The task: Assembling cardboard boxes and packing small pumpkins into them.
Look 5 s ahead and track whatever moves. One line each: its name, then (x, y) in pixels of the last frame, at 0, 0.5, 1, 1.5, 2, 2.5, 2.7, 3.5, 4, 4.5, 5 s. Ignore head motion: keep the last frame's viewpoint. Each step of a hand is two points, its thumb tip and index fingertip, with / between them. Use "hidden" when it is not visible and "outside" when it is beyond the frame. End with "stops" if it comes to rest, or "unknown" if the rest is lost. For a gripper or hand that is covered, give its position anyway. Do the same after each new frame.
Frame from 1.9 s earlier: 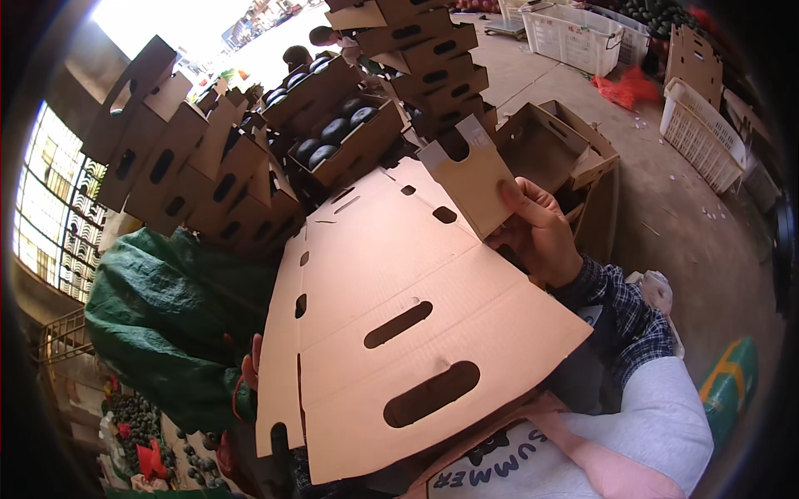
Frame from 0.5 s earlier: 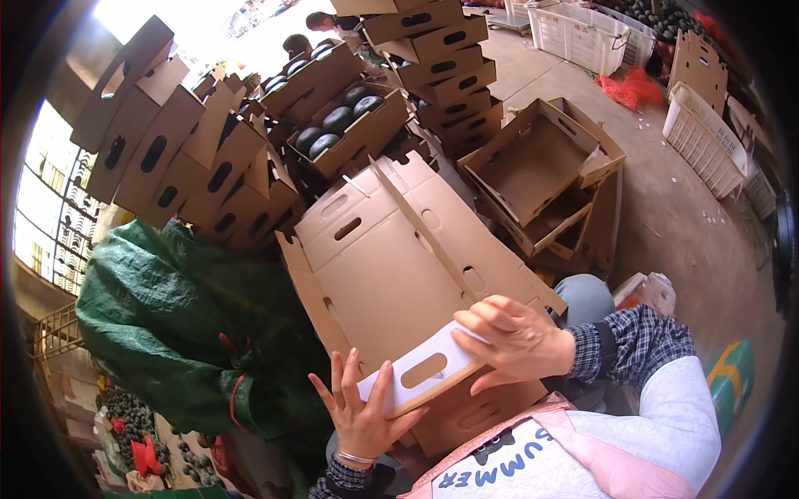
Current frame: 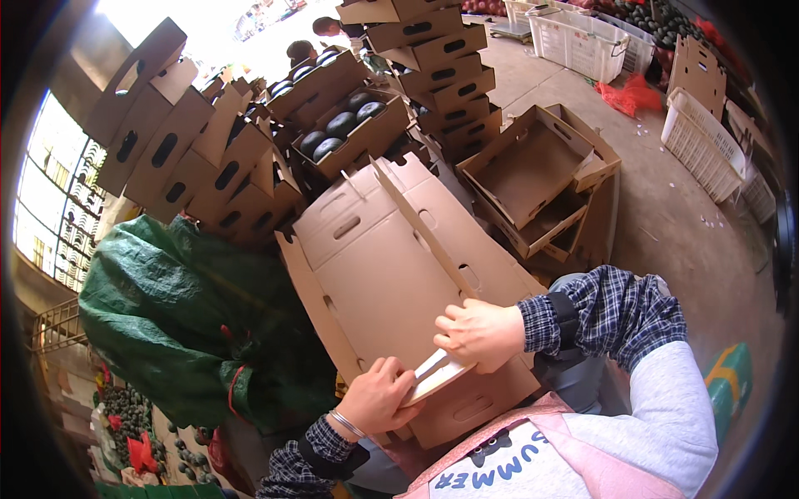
brown cardboard produce box: (390, 293) (425, 322) (437, 321) (458, 333) (456, 326) (339, 84) (426, 75) (540, 172) (531, 168) (515, 176) (515, 176)
brown cardboard produce box: (527, 168) (527, 168) (527, 168) (527, 168) (527, 168) (526, 169) (537, 158) (579, 144) stops
brown cardboard produce box: (472, 249) (472, 249) (472, 249) (472, 249) (472, 249) (472, 249) (472, 249) (472, 249) (472, 249) (394, 288) (386, 298)
left hand: (421, 408)/(411, 387) (314, 303)/(297, 282) (315, 289)/(308, 270) (359, 330)/(349, 292) (346, 296)/(338, 283) (335, 204)/(335, 196) (416, 155)/(427, 163) (579, 182)/(589, 196) (587, 226)/(590, 224) (358, 346)/(333, 334) (357, 352)/(330, 341)
right hand: (480, 363)/(462, 346) (437, 232)/(431, 204) (415, 220)/(411, 211) (440, 272)/(422, 245) (433, 224)/(430, 218) (511, 234)/(508, 222) (536, 210)/(536, 202) (625, 158)/(620, 149) (579, 208)/(574, 195) (449, 290)/(457, 224) (452, 287)/(440, 231)

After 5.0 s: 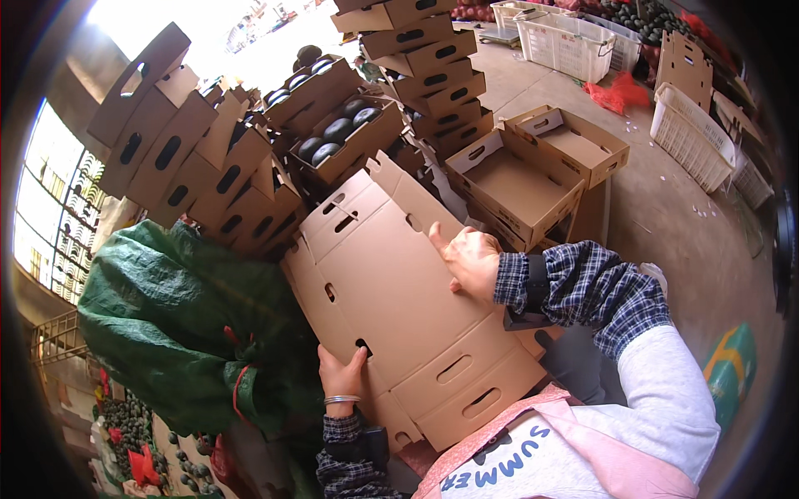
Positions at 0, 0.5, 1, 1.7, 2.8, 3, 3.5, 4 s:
brown cardboard produce box: (390, 293) (393, 298) (399, 268) (436, 311) (400, 265) (397, 269) (418, 315) (425, 308)
left hand: (362, 349)/(334, 340) (360, 350)/(335, 340) (273, 370)/(271, 349) (410, 442)/(404, 424) (375, 369)/(356, 352) (395, 368)/(381, 352) (448, 450)/(455, 434) (313, 290)/(310, 279)
right hand: (452, 281)/(439, 227) (489, 334)/(438, 294) (506, 205)/(498, 190) (552, 390)/(544, 383) (481, 301)/(479, 280) (476, 333)/(470, 301) (522, 399)/(500, 401) (420, 205)/(406, 224)

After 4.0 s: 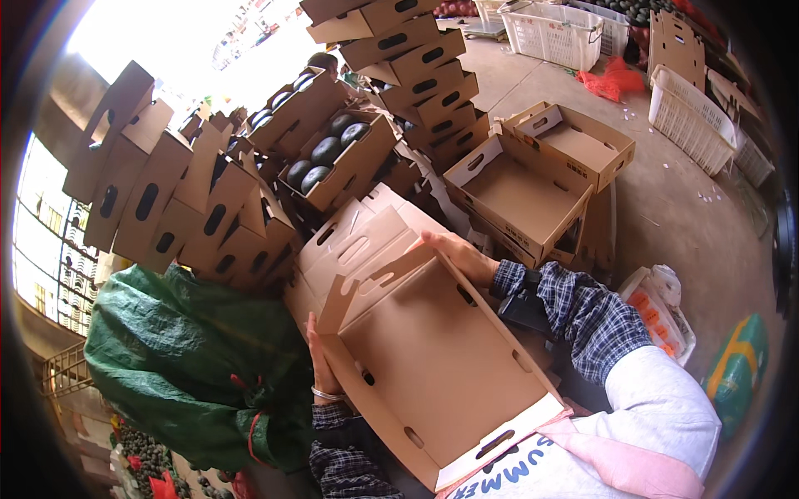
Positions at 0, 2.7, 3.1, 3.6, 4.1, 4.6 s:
brown cardboard produce box: (431, 362) (522, 158) stops
brown cardboard produce box: (356, 237) (356, 237) (356, 237) (394, 321) (393, 337) (392, 313)
left hand: (311, 335)/(306, 319) (250, 306)/(214, 274) (253, 302)/(224, 274) (357, 376)/(327, 362) (346, 390)/(318, 366) (255, 392)/(254, 359)
right hand: (415, 238)/(401, 257) (478, 150)/(440, 130) (457, 71)/(427, 56) (452, 305)/(467, 243) (462, 347)/(421, 272) (500, 243)/(489, 240)

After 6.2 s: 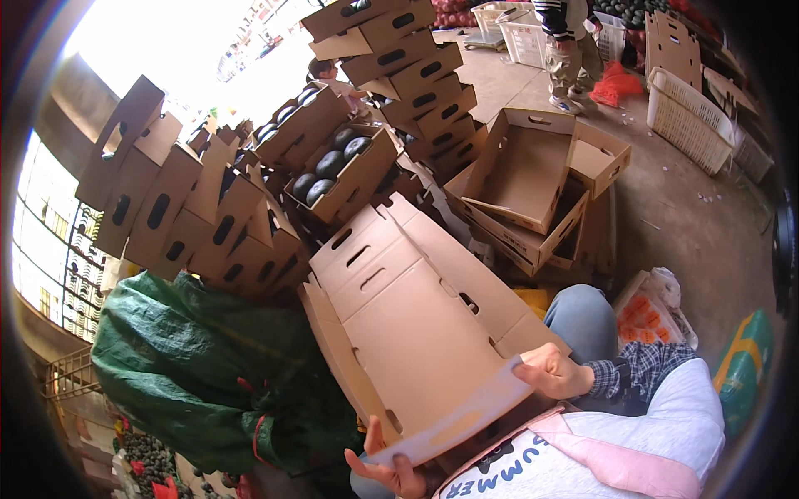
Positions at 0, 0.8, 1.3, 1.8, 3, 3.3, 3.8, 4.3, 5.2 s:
brown cardboard produce box: (418, 349) (443, 362) (435, 366) (450, 380) (536, 139) (537, 151) stops
brown cardboard produce box: (481, 287) (481, 287) (481, 287) (481, 287) (481, 287) (432, 314) (393, 338) (401, 375) (374, 428)
left hand: (398, 472)/(355, 443) (346, 364)/(345, 338) (342, 325)/(328, 315) (355, 382)/(355, 358) (373, 375)/(345, 346) (371, 390)/(354, 374) (389, 379)/(352, 370) (347, 355)/(344, 342) (320, 381)/(307, 381)
right hand: (520, 383)/(532, 384) (451, 265)/(434, 246) (421, 245)/(421, 218) (452, 298)/(429, 280) (512, 204)/(517, 205) (470, 305)/(461, 247) (491, 311)/(460, 247) (503, 332)/(478, 338) (353, 400)/(335, 392)

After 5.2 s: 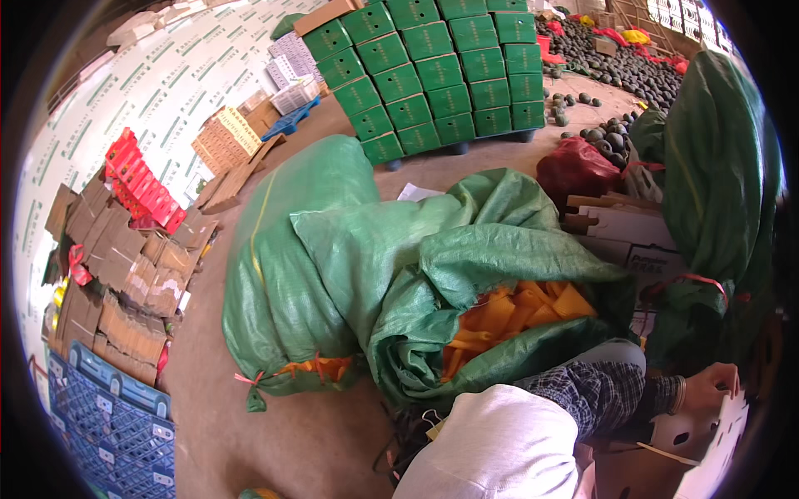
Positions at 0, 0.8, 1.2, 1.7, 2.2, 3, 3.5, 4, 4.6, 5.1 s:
brown cardboard produce box: (693, 455) (700, 442) (702, 446) (707, 446) (662, 479) (638, 498) (620, 474) hidden hidden hidden
brown cardboard produce box: hidden hidden hidden hidden hidden (707, 458) (707, 458) (707, 458) (654, 470) (672, 461)
left hand: (723, 406)/(730, 396) (649, 491)/(654, 482) (656, 480)/(675, 469) (676, 496)/(704, 475) (713, 434)/(711, 423) (717, 430)/(705, 439) (682, 441)/(700, 444) unknown
right hand: (686, 401)/(697, 387) (681, 419)/(688, 407) (679, 429)/(685, 418) (684, 429)/(687, 421) (698, 456)/(697, 450) unknown

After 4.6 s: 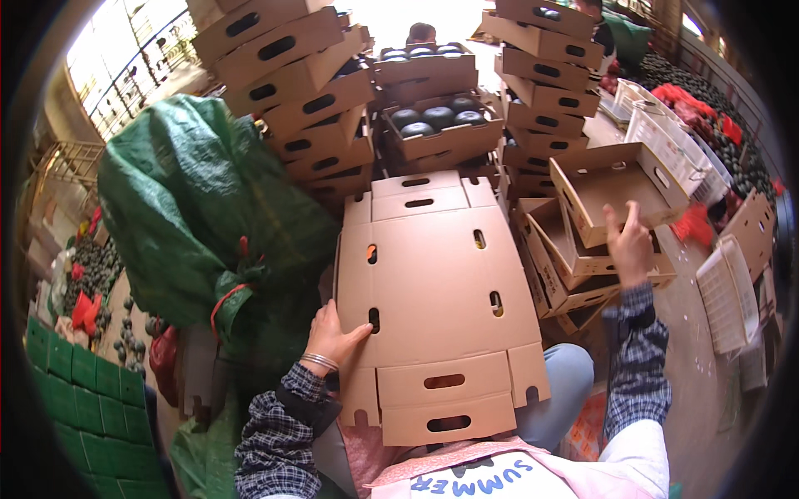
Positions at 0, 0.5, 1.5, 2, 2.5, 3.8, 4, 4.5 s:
brown cardboard produce box: (434, 293) (419, 285) (445, 288) (451, 296) (436, 303) (457, 264) (455, 264) (446, 256)
left hand: (368, 330)/(333, 300) (394, 376)/(390, 336) (333, 348)/(323, 344) (358, 391)/(372, 386) (391, 388)/(403, 359) (386, 348)/(388, 333) (389, 349)/(388, 333) (398, 365)/(391, 339)
right hand: (598, 217)/(619, 211) (502, 382)/(491, 333) (544, 349)/(554, 347) (493, 402)/(494, 390) (519, 374)/(517, 365) (488, 372)/(493, 359) (482, 378)/(487, 367) (469, 348)/(480, 327)

